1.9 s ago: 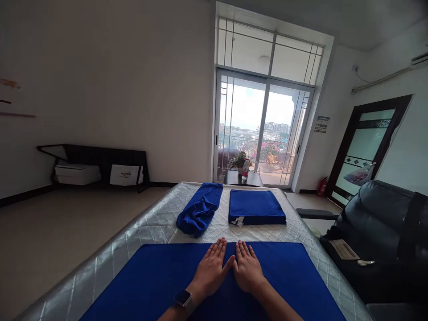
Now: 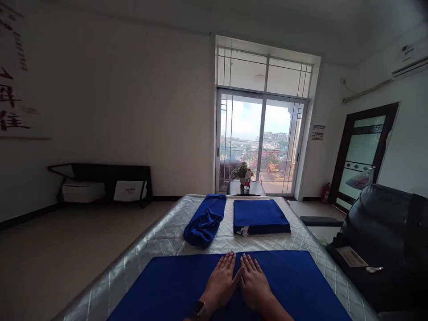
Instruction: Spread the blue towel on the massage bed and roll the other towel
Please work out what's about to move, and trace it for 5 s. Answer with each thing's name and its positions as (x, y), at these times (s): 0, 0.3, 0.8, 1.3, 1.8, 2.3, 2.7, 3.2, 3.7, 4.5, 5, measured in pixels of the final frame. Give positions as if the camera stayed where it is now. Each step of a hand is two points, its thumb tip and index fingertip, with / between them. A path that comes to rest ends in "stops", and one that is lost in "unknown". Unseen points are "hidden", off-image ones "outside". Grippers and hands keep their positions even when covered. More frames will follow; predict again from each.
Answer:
blue towel: (229, 286) (230, 285) (230, 289) (229, 289) (230, 288) (229, 290) (229, 292) (230, 295) (229, 295) stops
left hand: (242, 270)/(237, 256) (243, 270)/(237, 256) (243, 270)/(237, 256) (244, 270)/(237, 255) (240, 269)/(236, 256) (244, 269)/(236, 255) (243, 270)/(236, 255) (247, 285)/(240, 264) (248, 297)/(241, 274) (248, 298)/(238, 275) outside/(242, 292)
right hand: (239, 274)/(240, 258) (247, 266)/(251, 251) (255, 267)/(257, 253) (300, 260)/(302, 250) (238, 266)/(240, 252) (293, 262)/(293, 254) (296, 262)/(298, 252) (283, 262)/(286, 248) (239, 286)/(239, 268) (307, 284)/(304, 270) (236, 300)/(241, 279)

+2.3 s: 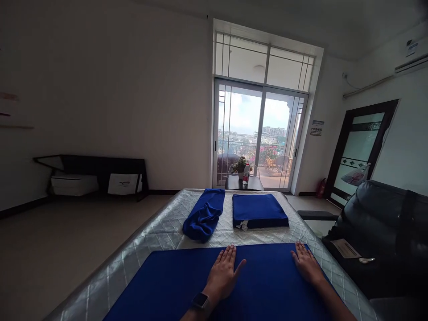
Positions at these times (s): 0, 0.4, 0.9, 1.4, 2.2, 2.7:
left hand: (245, 263)/(236, 248) (244, 263)/(236, 249) (248, 277)/(241, 257) (249, 288)/(241, 267) (250, 289)/(239, 268) (244, 320)/(242, 284)
right hand: (292, 255)/(291, 247) (295, 254)/(297, 245) (283, 255)/(285, 241) (240, 279)/(240, 261) (306, 275)/(303, 262) (238, 292)/(242, 272)

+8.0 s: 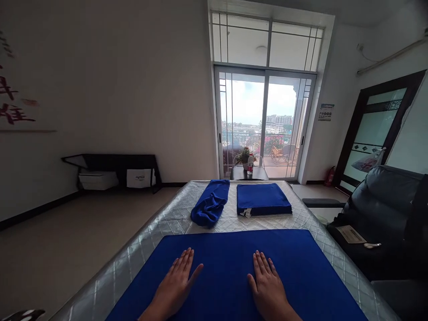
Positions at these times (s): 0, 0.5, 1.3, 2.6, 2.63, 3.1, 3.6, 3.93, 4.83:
right hand: (249, 273)/(253, 255) (248, 273)/(253, 255) (248, 274)/(253, 256) (246, 241)/(249, 230) (247, 241)/(249, 230) (247, 240)/(249, 229) (248, 240)/(249, 229) (247, 243)/(247, 230) (249, 242)/(251, 231)

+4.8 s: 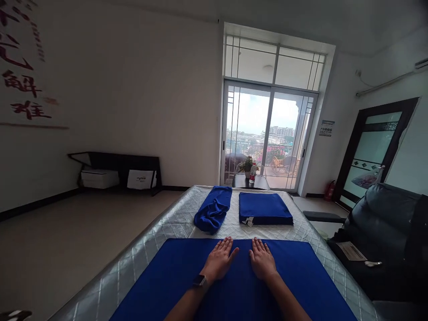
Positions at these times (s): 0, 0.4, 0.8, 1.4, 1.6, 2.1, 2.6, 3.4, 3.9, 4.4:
left hand: (236, 251)/(234, 240) (178, 249)/(181, 239) (176, 249)/(176, 239) (198, 243)/(194, 235) (226, 251)/(223, 239) (246, 264)/(243, 250) unknown
right hand: (252, 251)/(253, 240) (294, 252)/(295, 241) (301, 250)/(303, 241) (283, 249)/(284, 238) (259, 253)/(260, 241) (244, 264)/(245, 249) (305, 273)/(306, 258) (279, 274)/(279, 257) (239, 286)/(241, 266) (309, 293)/(311, 274)

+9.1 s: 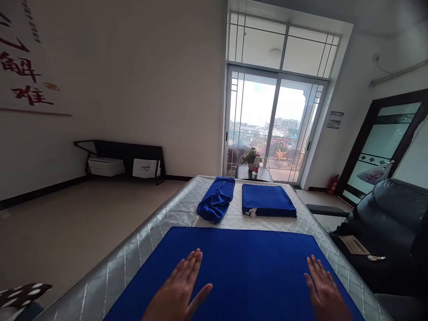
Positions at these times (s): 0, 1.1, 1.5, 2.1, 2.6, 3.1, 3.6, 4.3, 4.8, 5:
blue towel: (239, 274) (238, 274) (237, 276) (241, 270) (239, 267) (240, 264) (239, 267) (240, 267) (239, 270) (241, 279)
left hand: (215, 286)/(213, 253) (247, 242)/(242, 231) (191, 237)/(190, 227) (182, 238)/(181, 227) (194, 232)/(191, 220) (249, 242)/(248, 232) (238, 240)/(237, 229) (183, 236)/(182, 226) (184, 235)/(182, 225) (187, 232)/(183, 224)
right hand: (298, 273)/(298, 256) (250, 242)/(252, 231) (284, 242)/(285, 232) (305, 244)/(306, 235) (297, 241)/(297, 232) (245, 243)/(245, 231) (254, 241)/(257, 230) (304, 244)/(305, 235) (303, 241)/(307, 233) (304, 241)/(307, 231)

